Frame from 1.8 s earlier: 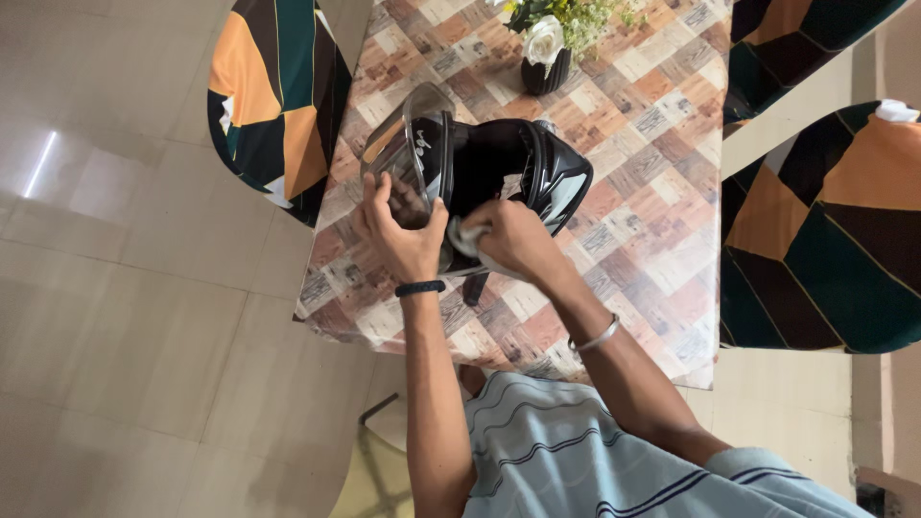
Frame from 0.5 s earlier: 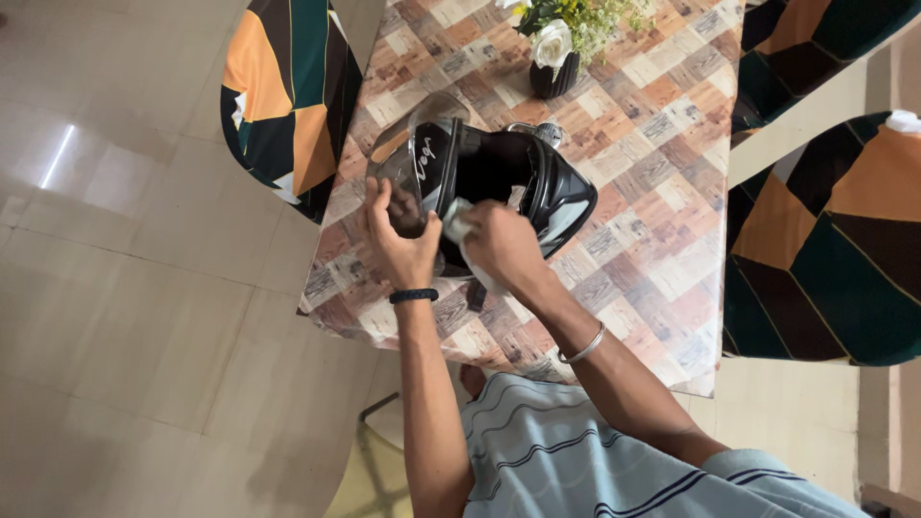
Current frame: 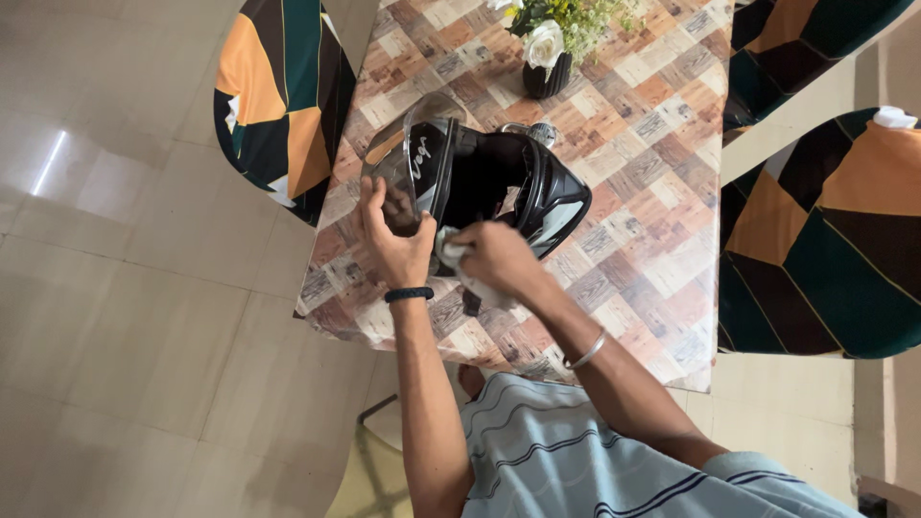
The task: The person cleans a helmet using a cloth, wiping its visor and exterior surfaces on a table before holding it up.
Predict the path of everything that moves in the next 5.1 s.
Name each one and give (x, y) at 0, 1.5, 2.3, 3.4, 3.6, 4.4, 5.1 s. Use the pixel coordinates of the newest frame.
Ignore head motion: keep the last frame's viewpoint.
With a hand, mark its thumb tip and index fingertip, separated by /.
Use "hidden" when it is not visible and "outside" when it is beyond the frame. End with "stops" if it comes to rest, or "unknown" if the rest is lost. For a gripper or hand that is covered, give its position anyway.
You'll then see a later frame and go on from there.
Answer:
black patterned helmet with clear visor: (476, 187) (454, 211) (442, 206) (429, 188) (430, 184) (435, 178) (441, 178)
white cleaning cloth: (456, 252) (474, 224) (498, 204) (480, 218) (477, 217) (495, 204) (495, 193)
left hand: (423, 214)/(381, 179) (409, 219)/(368, 193) (432, 228)/(439, 239) (434, 210)/(393, 204) (424, 200)/(369, 197) (439, 201)/(372, 189) (457, 204)/(415, 186)
right hand: (468, 263)/(448, 241) (474, 223)/(478, 191) (507, 200)/(517, 168) (481, 214)/(484, 193) (469, 223)/(484, 195) (497, 217)/(493, 196) (500, 207)/(493, 190)

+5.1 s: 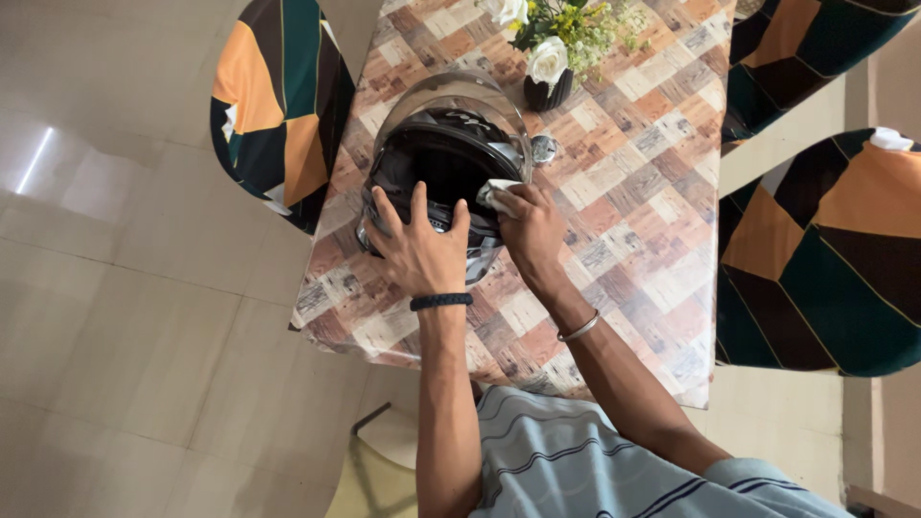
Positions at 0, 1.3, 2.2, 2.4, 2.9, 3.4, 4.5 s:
white cleaning cloth: (498, 196) (487, 204) (489, 219) (499, 226) (488, 209) (493, 209) (486, 216)
right hand: (503, 210)/(497, 193) (509, 218)/(496, 203) (509, 230)/(496, 216) (516, 228)/(515, 226) (509, 214)/(496, 205) (515, 217)/(506, 204) (500, 223)/(494, 213)

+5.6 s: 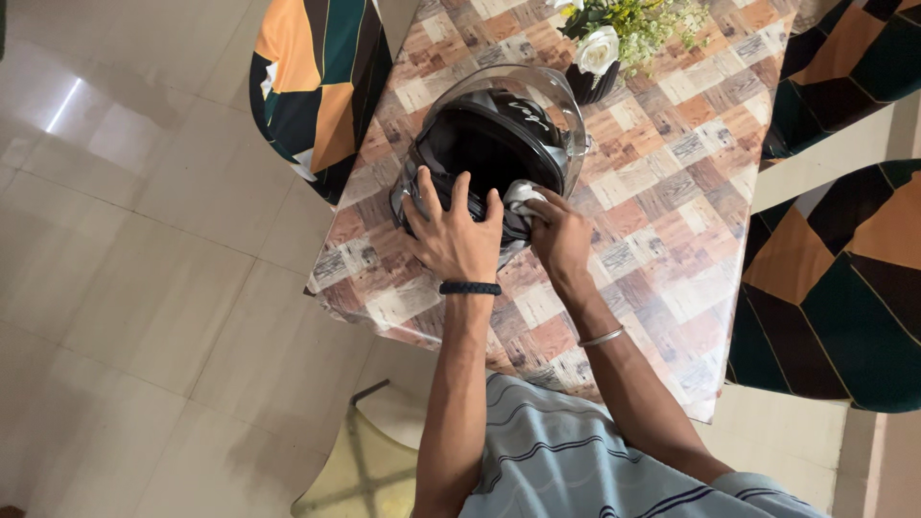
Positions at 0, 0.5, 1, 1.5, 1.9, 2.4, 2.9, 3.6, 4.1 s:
black patterned helmet with clear visor: (491, 161) (488, 161) (488, 158) (490, 160) (494, 162) (491, 169) (492, 164) (474, 189) (482, 197)
white cleaning cloth: (522, 199) (539, 202) (515, 208) (525, 209) (548, 190) (535, 221) (515, 220) (586, 170) (590, 171)
left hand: (490, 193)/(464, 176) (491, 194)/(463, 176) (488, 190)/(460, 173) (486, 189)/(462, 173) (484, 189)/(461, 173) (476, 189)/(456, 178) (476, 196)/(456, 173) (455, 223)/(436, 205) (452, 232)/(438, 193)
right hand: (539, 216)/(529, 200) (553, 201)/(546, 187) (527, 219)/(521, 190) (537, 219)/(538, 191) (557, 207)/(554, 190) (550, 224)/(539, 209) (522, 229)/(523, 210) (569, 205)/(596, 174) (568, 204)/(591, 167)

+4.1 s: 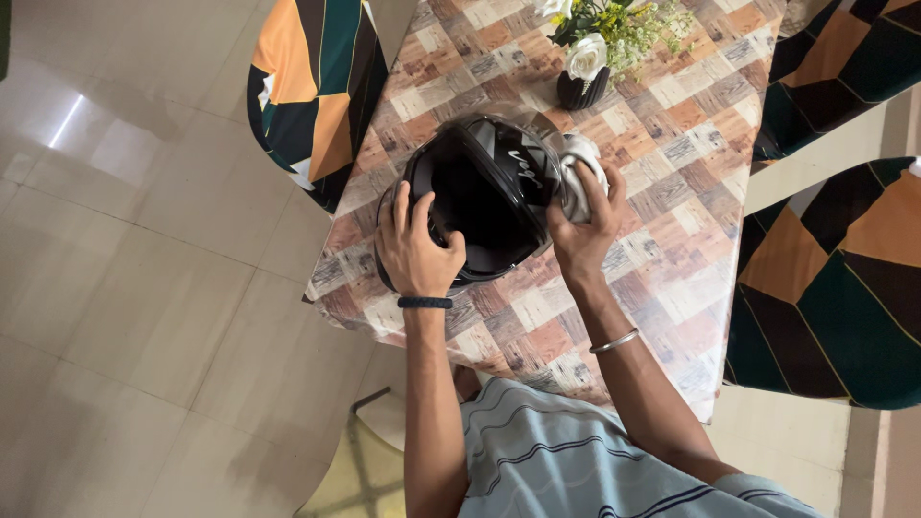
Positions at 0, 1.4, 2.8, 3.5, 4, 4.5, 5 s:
black patterned helmet with clear visor: (472, 197) (473, 206) (483, 198) (475, 215) (448, 229) (467, 228) (468, 223)
white cleaning cloth: (577, 168) (569, 172) (511, 208) (561, 190) (543, 190) (528, 185) (528, 180)
left hand: (445, 233)/(429, 194) (418, 213)/(396, 204) (436, 210)/(407, 200) (412, 228)/(400, 208) (355, 246)/(355, 227) (388, 256)/(379, 247) (393, 243)/(383, 234)
right hand: (557, 201)/(577, 164) (553, 210)/(555, 169) (501, 233)/(497, 225) (551, 211)/(553, 198) (537, 210)/(539, 192) (519, 212)/(518, 196) (520, 207)/(518, 191)

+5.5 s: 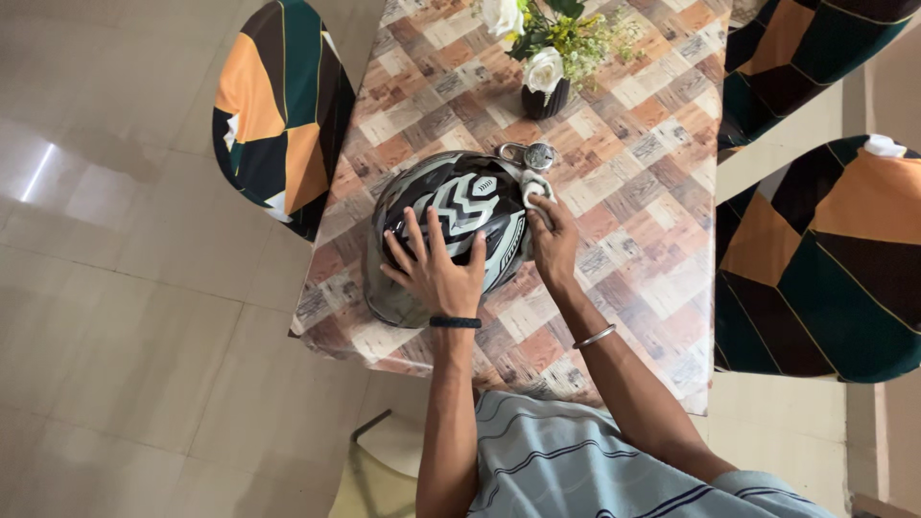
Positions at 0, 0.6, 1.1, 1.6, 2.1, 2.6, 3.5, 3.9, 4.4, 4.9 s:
black patterned helmet with clear visor: (449, 233) (452, 217) (443, 203) (440, 202) (442, 201) (429, 199) (432, 203) stops
white cleaning cloth: (535, 191) (525, 182) (515, 180) (512, 199) stops
left hand: (481, 235)/(431, 209) (463, 214)/(427, 187) (449, 207)/(421, 172) (475, 208)/(415, 168) (469, 210)/(421, 170) (433, 212)/(402, 169) (445, 223)/(411, 179) (455, 225)/(413, 179) (426, 221)/(413, 183) (453, 226)/(427, 193)
right hand: (531, 212)/(532, 199) (523, 211)/(522, 188) (508, 218)/(503, 195) (505, 229)/(501, 206) (510, 233)/(507, 211) stops

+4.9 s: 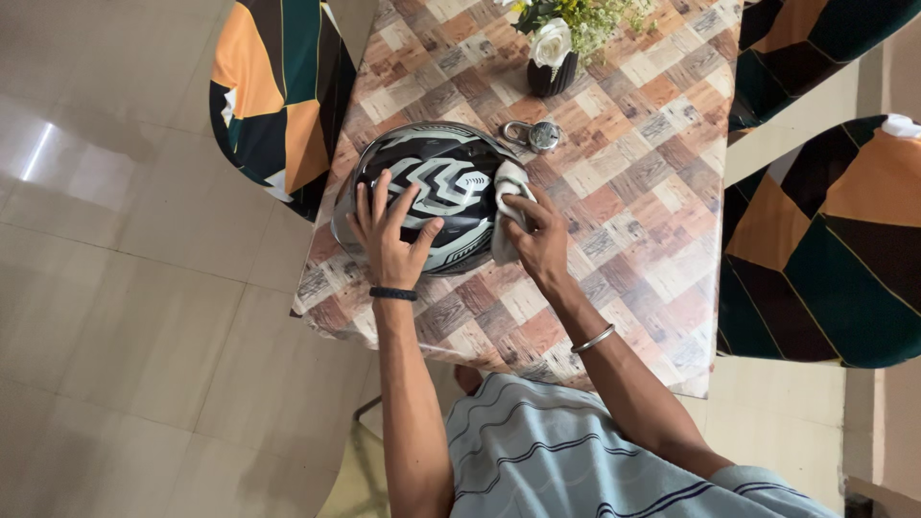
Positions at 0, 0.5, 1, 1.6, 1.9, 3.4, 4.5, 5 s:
black patterned helmet with clear visor: (427, 199) (423, 198) (426, 196) (425, 193) (426, 193) (419, 218) (417, 208) (416, 206)
white cleaning cloth: (509, 197) (505, 194) (507, 196) (507, 193) (507, 193) (488, 184) (492, 181) (497, 182)
left hand: (446, 221)/(419, 187) (476, 241)/(435, 215) (475, 249)/(442, 213) (469, 226)/(439, 208) (471, 221)/(443, 207) (467, 279)/(427, 263) (452, 240)/(430, 220) (457, 230)/(422, 215)
right hand: (508, 221)/(505, 200) (504, 220)/(501, 198) (505, 221)/(503, 199) (505, 224)/(503, 200) (504, 223)/(504, 199) (482, 216)/(487, 196) (492, 212)/(492, 190) (495, 212)/(495, 191)

